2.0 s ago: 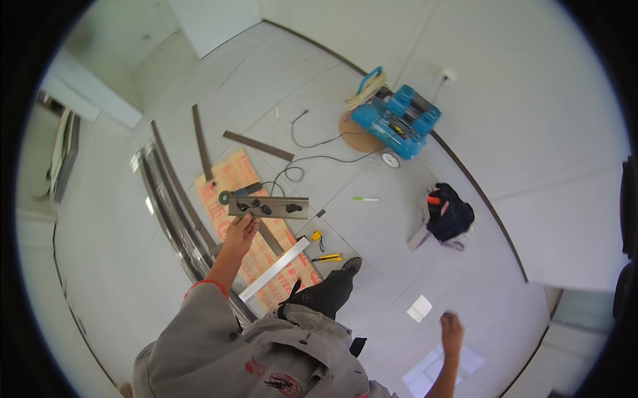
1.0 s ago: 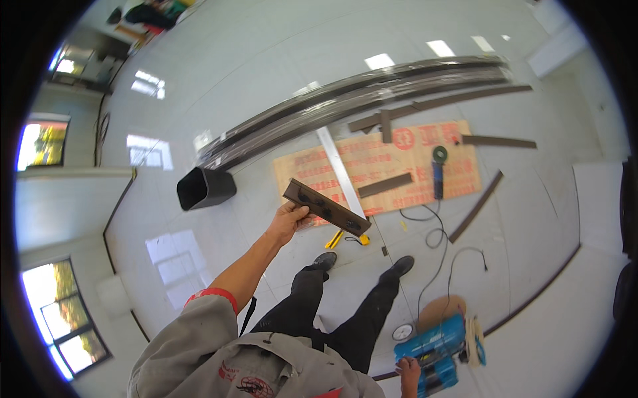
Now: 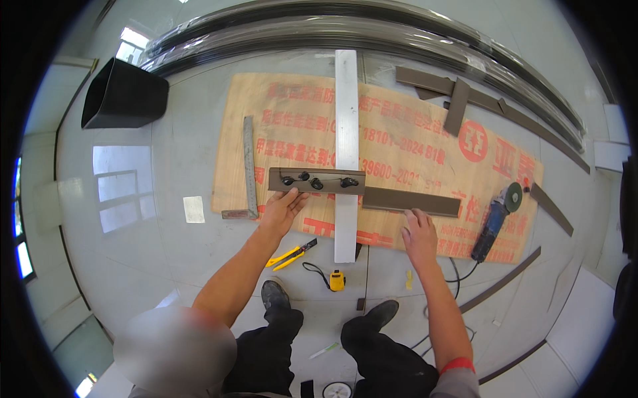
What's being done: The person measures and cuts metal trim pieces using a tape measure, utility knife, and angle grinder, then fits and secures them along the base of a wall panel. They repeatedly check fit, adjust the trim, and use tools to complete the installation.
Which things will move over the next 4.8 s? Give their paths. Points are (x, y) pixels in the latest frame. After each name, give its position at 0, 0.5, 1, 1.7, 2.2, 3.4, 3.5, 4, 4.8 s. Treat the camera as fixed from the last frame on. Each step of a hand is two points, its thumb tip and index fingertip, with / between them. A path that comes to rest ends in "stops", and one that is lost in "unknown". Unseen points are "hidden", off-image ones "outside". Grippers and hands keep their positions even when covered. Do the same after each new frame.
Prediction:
short plain brown trim piece: (412, 202) (440, 193) stops
yellow tape measure: (337, 281) (337, 281) (338, 279) (321, 259) (330, 270) (326, 300) (330, 288) (400, 248) (387, 209)
left hand: (294, 190)/(296, 189) (298, 190)/(302, 191) (312, 266)/(313, 264) (314, 261)/(318, 250) (311, 263)/(315, 256) (319, 291)/(321, 285) (317, 278)/(319, 273) (272, 205)/(276, 198) (280, 188)/(282, 177)
right hand: (405, 229)/(409, 213) (438, 209)/(440, 202) (341, 290)/(335, 275) (309, 276)/(322, 239) (323, 250)/(308, 262) (339, 279)/(350, 257) (309, 286)/(321, 261) (387, 234)/(392, 237) (375, 204)/(383, 202)

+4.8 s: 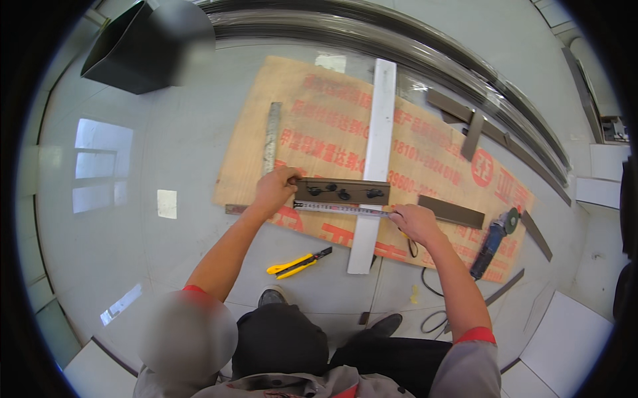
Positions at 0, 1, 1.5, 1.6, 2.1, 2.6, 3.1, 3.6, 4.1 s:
short brown trim piece with black adhesive blobs: (342, 191) (342, 192) (343, 193) (342, 192) (343, 190) (343, 189) (337, 187) (343, 191) (357, 195)
yellow tape measure: (403, 223) (410, 224) (410, 224) (410, 224) (420, 300) (452, 328) (414, 317) (413, 319) (418, 325)
left hand: (294, 189)/(298, 177) (292, 190)/(296, 178) (292, 190)/(296, 178) (292, 190)/(296, 178) (293, 189)/(297, 174) (275, 200)/(268, 183) (293, 215)/(289, 194) (316, 215)/(319, 195) (313, 222)/(317, 203)
right hand: (392, 217)/(398, 216) (394, 211)/(399, 217) (394, 212)/(397, 215) (393, 213)/(395, 215) (405, 290)/(413, 287) (440, 313)/(440, 314) (403, 314)/(405, 313) (403, 320)/(405, 315) (476, 243)/(489, 246)

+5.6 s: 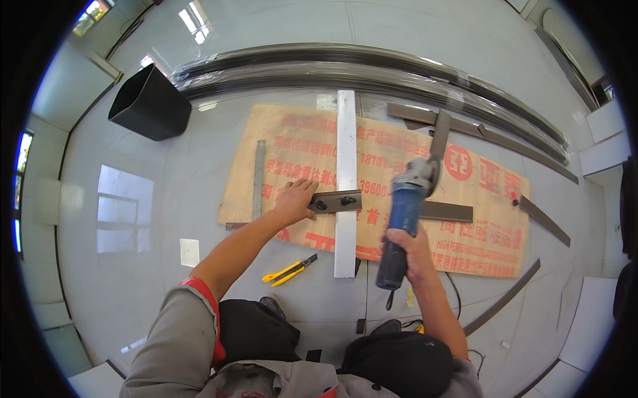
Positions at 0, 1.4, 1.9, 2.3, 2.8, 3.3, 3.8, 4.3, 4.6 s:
blue angle grinder: (406, 214) (344, 207) (345, 206) (344, 207) (345, 207) (345, 209) (345, 212) stops
right hand: (391, 231)/(394, 222) (333, 219)/(338, 218) (332, 220)/(340, 216) (332, 221)/(340, 216) (333, 220)/(340, 217) (333, 222)/(340, 219) (334, 225)/(340, 222) (334, 230)/(341, 226) (335, 232)/(341, 228)

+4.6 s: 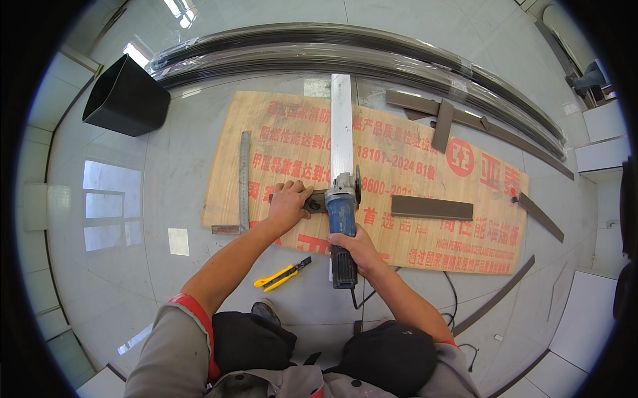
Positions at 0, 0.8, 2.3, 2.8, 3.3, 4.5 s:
blue angle grinder: (342, 220) (342, 220) (352, 235) (432, 218) (447, 236) (464, 233)
right hand: (330, 237)/(336, 230) (330, 235)/(336, 231) (340, 253)/(347, 243) (428, 227)/(417, 229) (446, 240)/(434, 240) (457, 236)/(455, 236)

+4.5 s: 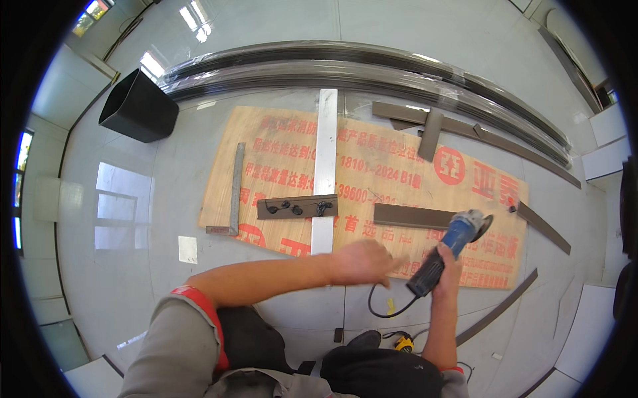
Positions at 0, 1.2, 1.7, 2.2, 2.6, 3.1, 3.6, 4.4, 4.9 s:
short brown trim piece with black adhesive blobs: (297, 207) (309, 208) (287, 209) (204, 249) (79, 272) outside outside outside outside
yellow tape measure: (404, 343) (404, 343) (408, 341) (395, 364) hidden hidden hidden hidden outside
blue angle grinder: (452, 244) (490, 246) (486, 243) (486, 243) (486, 243) (486, 243) hidden hidden hidden
left hand: (386, 280)/(399, 254) (290, 225)/(298, 190) (268, 232)/(277, 193) (185, 276)/(193, 228) (68, 297)/(73, 251) unknown
right hand: (442, 245)/(440, 246) (472, 260)/(494, 253) (409, 353)/(411, 354) (384, 369)/(398, 361) outside (597, 264)/(577, 285) unknown

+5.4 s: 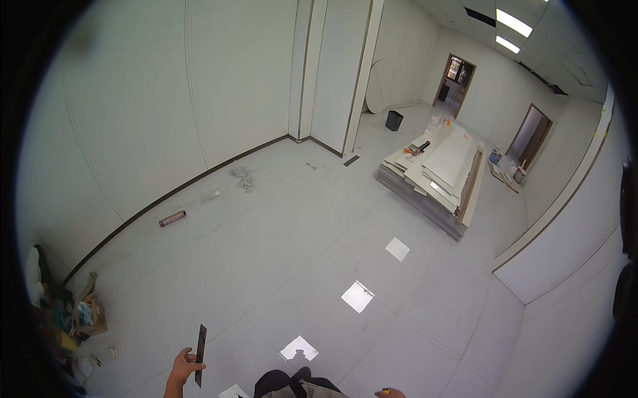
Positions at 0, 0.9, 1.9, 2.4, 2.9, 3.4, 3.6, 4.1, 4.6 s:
short brown trim piece with black adhesive blobs: (200, 355) (301, 156) (353, 134) (354, 152) (355, 153) (358, 151) (358, 152) (357, 151) (352, 153)
yellow tape measure: (386, 392) (402, 199) (373, 146) (372, 163) stops
left hand: (203, 367)/(189, 349) (303, 156)/(293, 155) (351, 132)/(348, 133) (353, 151)/(351, 152) (355, 152)/(352, 155) (356, 153)/(353, 156) (357, 153)/(354, 156) (342, 160)/(340, 161) (343, 159)/(339, 159)
right hand: (375, 396)/(379, 396) (395, 196)/(401, 205) (371, 148)/(374, 149) (372, 166)/(372, 164) (365, 151)/(365, 151) (363, 148)/(362, 147) stops

